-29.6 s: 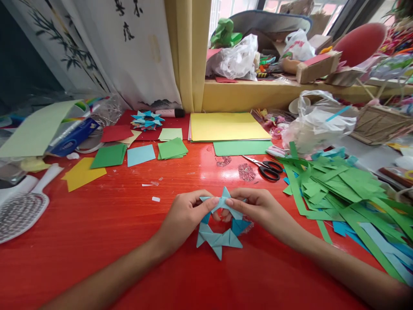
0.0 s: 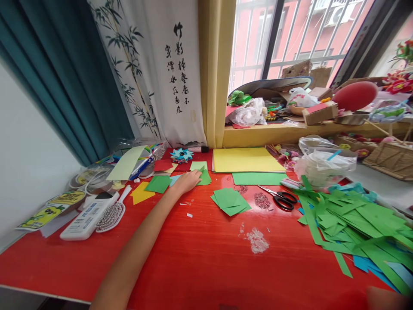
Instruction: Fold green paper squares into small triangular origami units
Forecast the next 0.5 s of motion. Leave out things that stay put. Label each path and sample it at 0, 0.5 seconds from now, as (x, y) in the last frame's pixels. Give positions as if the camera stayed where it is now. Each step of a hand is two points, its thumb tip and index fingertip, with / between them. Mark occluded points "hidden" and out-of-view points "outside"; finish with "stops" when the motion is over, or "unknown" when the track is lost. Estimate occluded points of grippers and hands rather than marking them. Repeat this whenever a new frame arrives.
green paper square: (204, 177) (216, 175)
left hand: (201, 181)/(201, 175) (221, 187)/(234, 186)

